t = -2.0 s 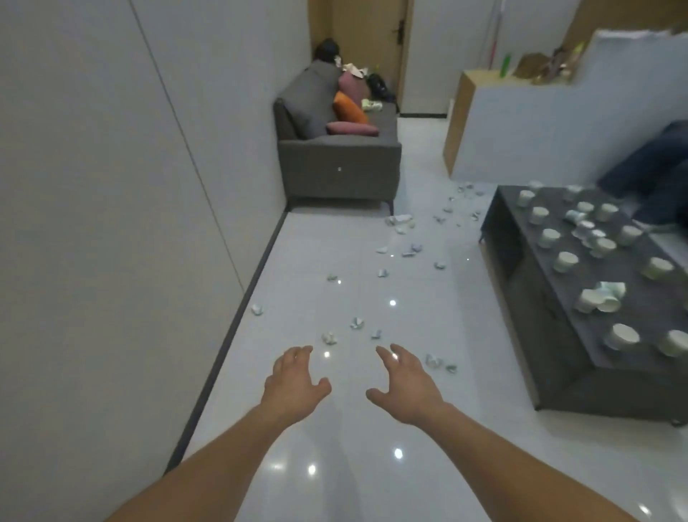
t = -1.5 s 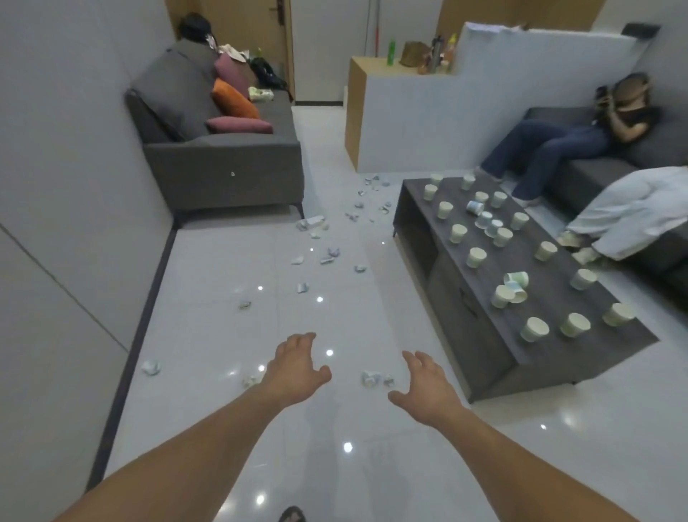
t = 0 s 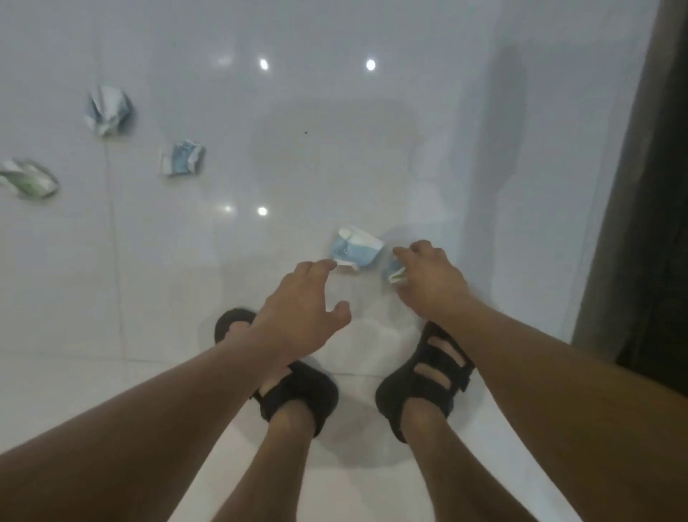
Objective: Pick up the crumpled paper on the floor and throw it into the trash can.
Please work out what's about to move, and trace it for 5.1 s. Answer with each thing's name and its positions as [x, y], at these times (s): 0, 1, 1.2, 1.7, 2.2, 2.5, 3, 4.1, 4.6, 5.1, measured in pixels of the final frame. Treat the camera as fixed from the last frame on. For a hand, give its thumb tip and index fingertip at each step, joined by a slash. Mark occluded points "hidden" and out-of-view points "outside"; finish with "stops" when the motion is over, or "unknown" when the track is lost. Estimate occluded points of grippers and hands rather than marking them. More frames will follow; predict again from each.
small crumpled blue-white paper cup: [398, 272] [276, 299] [270, 293] hidden hidden hidden hidden hidden outside hidden
large crumpled blue-white paper cup: [356, 249] [343, 252] [348, 260] hidden hidden hidden hidden hidden outside hidden
left hand: [352, 299]/[333, 254] [290, 294]/[263, 273] [281, 290]/[254, 265] unknown
right hand: [401, 283]/[398, 248] [349, 271]/[334, 228] [350, 277]/[343, 238] unknown

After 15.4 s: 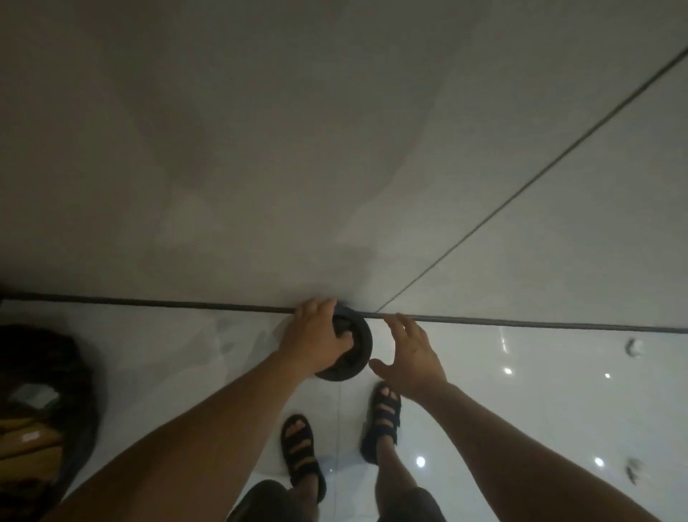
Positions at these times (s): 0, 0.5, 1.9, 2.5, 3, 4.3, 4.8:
left hand: [350, 328]/[332, 294] [595, 440]/[566, 364] outside outside outside [674, 398]/[675, 397] [636, 391]/[620, 380]
right hand: [368, 358]/[387, 311] [619, 486]/[676, 434] outside outside outside [678, 402]/[675, 381] [651, 372]/[652, 357]

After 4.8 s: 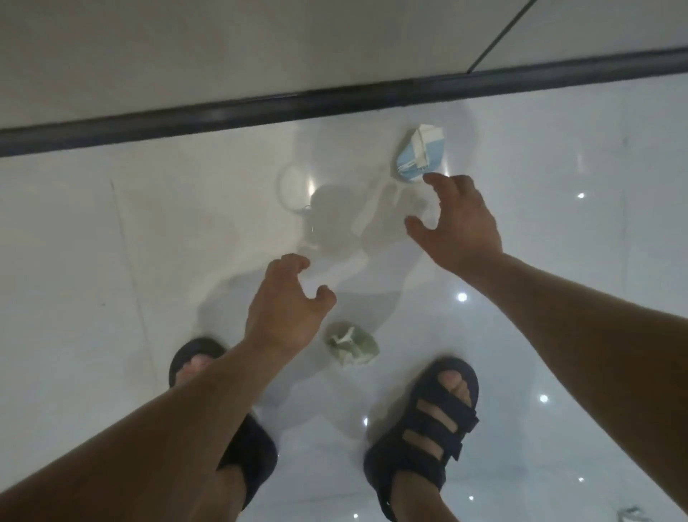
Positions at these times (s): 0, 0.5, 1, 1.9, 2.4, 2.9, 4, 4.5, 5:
crumpled green-white paper: [351, 344] [340, 336] [311, 314] [280, 284] [103, 290] hidden hidden hidden hidden
rounded blue-white crumpled paper: [420, 152] [420, 152] [420, 152] [401, 160] [292, 248] hidden hidden hidden hidden
left hand: [327, 283]/[306, 258] [320, 329]/[304, 310] [277, 316]/[266, 292] [301, 297]/[285, 259] [217, 303]/[181, 208] unknown
right hand: [405, 220]/[428, 174] [352, 339]/[353, 325] [312, 334]/[311, 289] [391, 179]/[397, 141] [247, 289]/[265, 178] unknown

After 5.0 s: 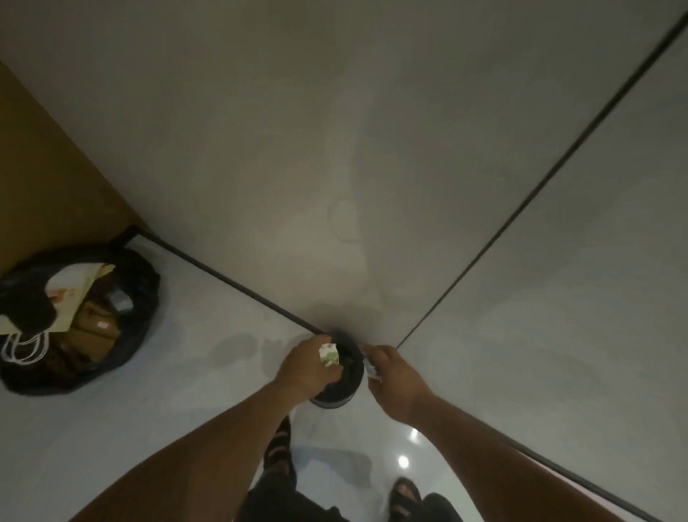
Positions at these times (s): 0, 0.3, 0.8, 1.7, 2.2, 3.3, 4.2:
crumpled green-white paper: [329, 354] [314, 337] hidden hidden hidden hidden hidden
rounded blue-white crumpled paper: [372, 369] [350, 349] hidden hidden hidden hidden hidden
left hand: [341, 367]/[329, 339] [322, 348]/[318, 328] [320, 364]/[317, 336] [427, 441]/[447, 393] outside unknown
right hand: [369, 375]/[364, 344] [347, 358]/[350, 340] [333, 371]/[347, 349] [446, 482]/[499, 463] outside unknown

